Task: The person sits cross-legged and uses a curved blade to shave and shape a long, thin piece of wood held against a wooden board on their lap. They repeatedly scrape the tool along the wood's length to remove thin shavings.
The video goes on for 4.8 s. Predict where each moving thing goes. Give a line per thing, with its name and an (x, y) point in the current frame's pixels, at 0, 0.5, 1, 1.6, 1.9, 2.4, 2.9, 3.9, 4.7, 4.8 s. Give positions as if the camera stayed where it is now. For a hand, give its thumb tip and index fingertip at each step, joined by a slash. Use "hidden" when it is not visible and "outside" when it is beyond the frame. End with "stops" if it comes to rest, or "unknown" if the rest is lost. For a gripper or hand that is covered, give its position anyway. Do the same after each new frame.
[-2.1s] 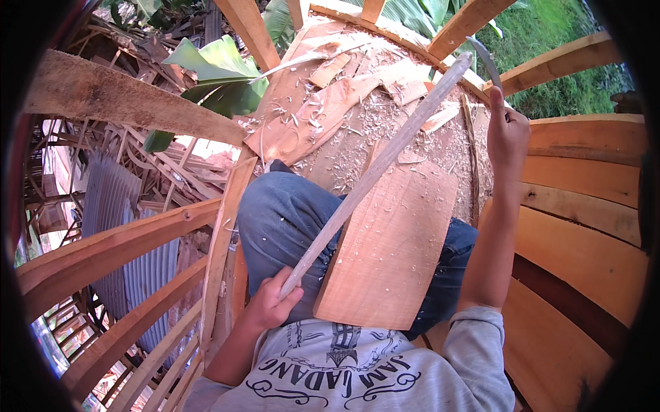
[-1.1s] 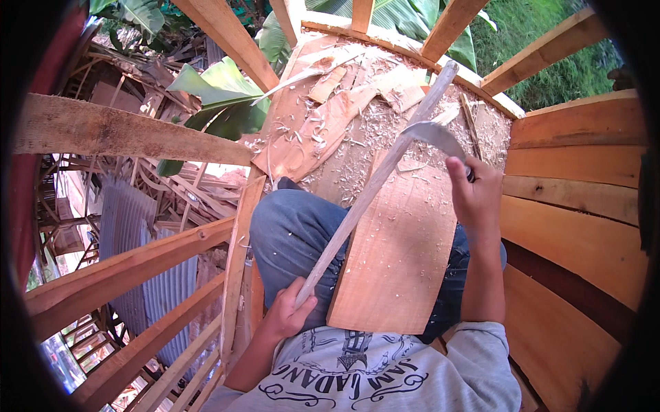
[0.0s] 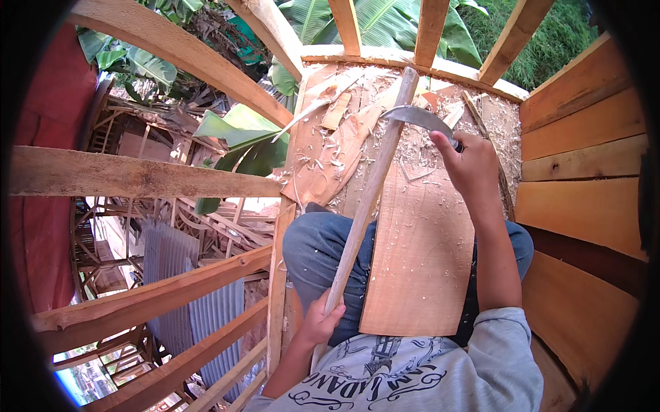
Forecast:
long thin wooden stick: (371, 187) (377, 190) (386, 195) (391, 198) (391, 199) (399, 209) (398, 206) (405, 204) (404, 205) (399, 206)
curved-blade knife: (427, 121) (394, 198) (427, 145) (488, 86) (419, 181) (462, 112) (457, 134) (446, 158) (435, 179) (423, 187)
left hand: (342, 307)/(341, 307) (349, 305)/(343, 303) (355, 304)/(347, 298) (358, 303)/(348, 297) (359, 306)/(347, 297) (364, 306)/(350, 296) (359, 307)/(350, 297) stops
right hand: (430, 136)/(457, 157) (399, 212)/(437, 211) (427, 159)/(466, 169) (485, 100)/(501, 132) (430, 191)/(462, 197) (464, 125)/(489, 148) (457, 150)/(488, 163) (465, 177)/(471, 171) (462, 189)/(470, 190) (446, 202)/(455, 201)

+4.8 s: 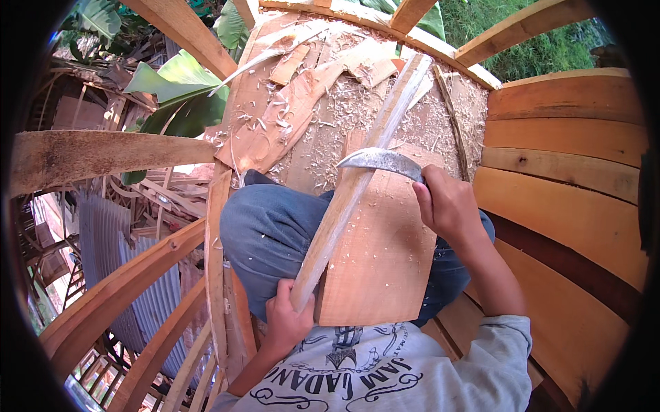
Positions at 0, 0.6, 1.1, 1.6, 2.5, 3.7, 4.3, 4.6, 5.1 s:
long thin wooden stick: (356, 179) (358, 180) (354, 178) (356, 176) (352, 182) (345, 165) (345, 165) (340, 163) (349, 174)
curved-blade knife: (394, 163) (387, 165) (414, 114) (414, 120) (386, 160) (427, 78) (467, 112) (391, 132) (393, 154)
right hand: (420, 183)/(429, 182) (414, 184)/(424, 183) (434, 133)/(443, 133) (424, 151)/(434, 153) (417, 151)/(427, 152) (429, 115)/(432, 124) (463, 99)/(453, 121) (411, 164)/(416, 171) (421, 166)/(431, 169)

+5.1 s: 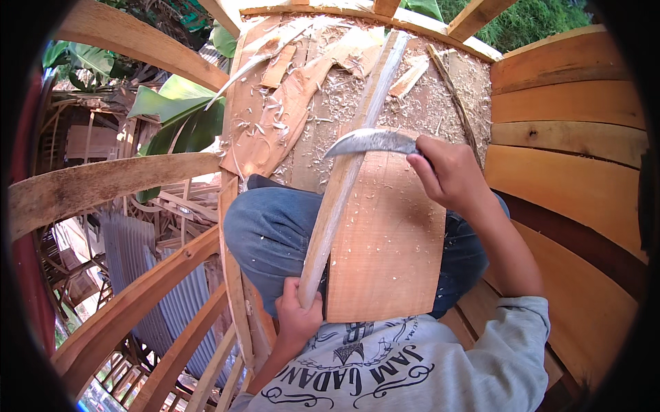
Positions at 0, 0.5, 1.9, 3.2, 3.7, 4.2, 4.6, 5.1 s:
long thin wooden stick: (348, 167) (357, 170) (356, 162) (350, 181) (353, 189) (353, 191) stops
curved-blade knife: (382, 141) (378, 145) (403, 160) (346, 254) (354, 251) (353, 251) (383, 186) (392, 164)
right hand: (413, 150)/(425, 152) (409, 136)/(425, 139) (408, 182)/(418, 190) (374, 252)/(393, 248) (385, 241)/(402, 240) (381, 239)/(399, 239) (393, 219)/(412, 221) (394, 212)/(413, 216)

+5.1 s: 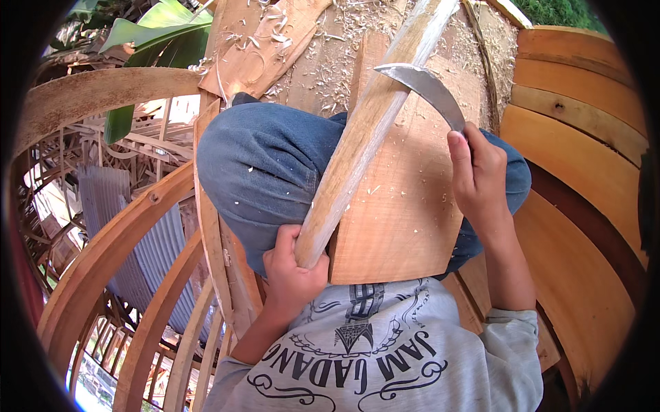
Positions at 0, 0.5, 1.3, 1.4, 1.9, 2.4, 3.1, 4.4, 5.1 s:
long thin wooden stick: (369, 124) (377, 127) (377, 141) (376, 136) (370, 129) (366, 108) (363, 93) (345, 71) (348, 71)
curved-blade knife: (435, 93) (398, 154) (415, 132) (470, 83) (440, 107) (394, 140) (426, 82) (412, 50) (485, 25)
left hand: (320, 249)/(307, 232) (320, 248)/(309, 233) (324, 245)/(309, 232) (324, 245)/(308, 233) (319, 249)/(309, 234) (317, 243)/(305, 231) (312, 237)/(302, 226) stops
right hand: (432, 151)/(450, 160) (437, 170)/(456, 178) (456, 158)/(475, 176) (470, 138)/(485, 159) (441, 153)/(464, 160) (418, 143)/(455, 158) (429, 100)/(460, 122) (423, 79)/(437, 97) (489, 51)/(475, 81)

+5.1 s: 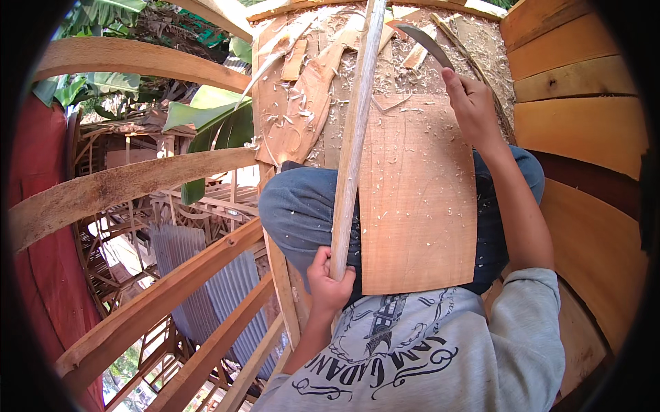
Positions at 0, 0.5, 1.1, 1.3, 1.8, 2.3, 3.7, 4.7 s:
long thin wooden stick: (355, 130) (348, 131) (327, 130) (340, 151) (365, 156) (405, 180) (392, 199) (397, 207)
curved-blade knife: (433, 48) (445, 59) (454, 108) (471, 105) (391, 170) (437, 171) (408, 234) (419, 223)
left hand: (350, 266)/(340, 258) (349, 264)/(340, 255) (344, 248)/(340, 250) (350, 248)/(344, 250) (375, 259)/(359, 250) (401, 250)/(390, 230) (389, 270)/(370, 245) (392, 279)/(369, 253)
right hand: (442, 72)/(450, 101) (447, 77)/(459, 85) (454, 117)/(468, 121) (467, 121)/(479, 121) (409, 181)/(441, 174) (434, 198)/(439, 196) (408, 251)/(448, 236) (412, 240)/(461, 222)

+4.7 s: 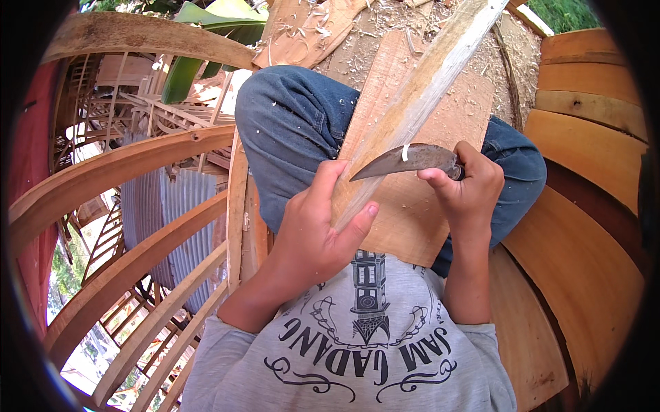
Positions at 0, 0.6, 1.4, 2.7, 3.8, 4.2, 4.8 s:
long thin wooden stick: (402, 122) (437, 152) (433, 148) (435, 156) (411, 128) (429, 154) (385, 131)
curved-blade knife: (417, 158) (569, 91) (525, 84) (573, 101) (431, 146) (566, 80) (407, 157)
left hand: (372, 205)/(353, 167) (380, 233)/(364, 198) (381, 231)/(362, 193) (380, 239)/(356, 197) (364, 222)/(357, 183) (366, 240)/(357, 208) (362, 221)/(336, 183)
right hand: (405, 171)/(461, 177) (558, 104)/(549, 150) (515, 104)/(519, 146) (555, 110)/(542, 154) (415, 161)/(481, 159) (550, 94)/(544, 138) (403, 164)/(460, 175)

